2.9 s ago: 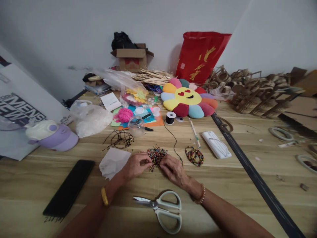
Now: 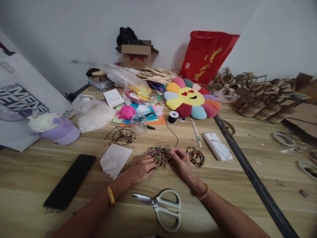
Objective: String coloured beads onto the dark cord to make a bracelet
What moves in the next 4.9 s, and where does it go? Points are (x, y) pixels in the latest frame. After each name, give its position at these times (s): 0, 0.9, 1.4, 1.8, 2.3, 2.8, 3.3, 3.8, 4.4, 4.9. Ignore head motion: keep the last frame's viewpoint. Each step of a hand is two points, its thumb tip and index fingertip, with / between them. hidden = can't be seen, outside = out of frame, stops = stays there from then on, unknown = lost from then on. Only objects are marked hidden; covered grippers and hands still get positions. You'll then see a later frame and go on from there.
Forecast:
dark beading cord: (176, 145) (176, 147) (177, 151) stops
right hand: (171, 152)/(171, 156) (168, 155)/(168, 158) (165, 162)/(165, 165) (162, 168)/(162, 172) (162, 167)/(163, 171) (162, 167)/(162, 172) (162, 168)/(162, 172) (161, 169)/(161, 171) (160, 172)/(161, 171) (162, 174)/(164, 175)

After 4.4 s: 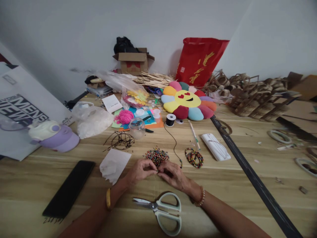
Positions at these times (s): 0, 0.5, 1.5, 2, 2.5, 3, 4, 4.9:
right hand: (159, 175)/(160, 174) (161, 177)/(163, 178) (161, 168)/(159, 171) stops

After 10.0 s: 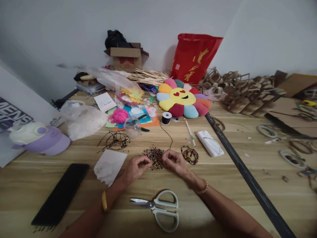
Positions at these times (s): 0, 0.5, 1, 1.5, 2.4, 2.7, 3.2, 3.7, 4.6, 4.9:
left hand: (151, 164)/(151, 167) (149, 164)/(150, 166) (148, 164)/(150, 167) (152, 170)/(154, 172) (151, 164)/(152, 166) (151, 156)/(152, 158) (163, 150)/(163, 152) (163, 150)/(164, 153) (155, 166)/(153, 164) (156, 167)/(154, 166)
right hand: (163, 158)/(164, 162) (172, 161)/(174, 164) (158, 170)/(159, 174) (156, 171)/(155, 174) (160, 163)/(158, 165) (170, 152)/(169, 155) (171, 151)/(170, 154) (170, 151)/(170, 154) (162, 166)/(160, 168) (162, 166)/(160, 168)

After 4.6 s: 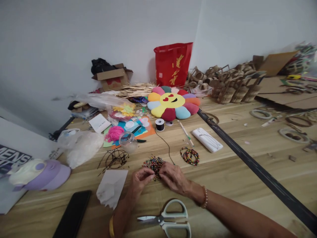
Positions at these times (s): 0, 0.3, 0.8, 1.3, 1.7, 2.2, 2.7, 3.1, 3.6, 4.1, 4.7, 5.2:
right hand: (161, 175)/(160, 177) (161, 175)/(159, 178) (161, 175)/(159, 179) (161, 175)/(160, 178) (161, 176)/(160, 179) (160, 176)/(159, 179) (160, 176)/(159, 179) (160, 177)/(159, 180) (160, 179)/(158, 182) (158, 182)/(158, 182) (160, 189)/(164, 188) (158, 180)/(157, 182)

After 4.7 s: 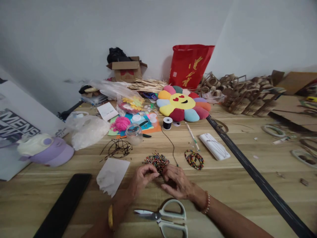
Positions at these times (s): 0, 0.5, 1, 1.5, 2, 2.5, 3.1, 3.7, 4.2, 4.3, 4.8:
left hand: (159, 174)/(156, 177) (158, 174)/(157, 176) (152, 157)/(155, 158) (156, 151)/(156, 152) (157, 152)/(158, 154) (155, 170)/(155, 169) (157, 176)/(157, 175) (158, 176)/(157, 175) (158, 178)/(158, 176) stops
right hand: (163, 186)/(167, 185) (162, 176)/(160, 178) (164, 174)/(162, 176) (165, 173)/(163, 175) (166, 170)/(164, 174) (164, 171)/(160, 173) (163, 176)/(161, 178) (163, 175)/(161, 178) (162, 178)/(160, 180) stops

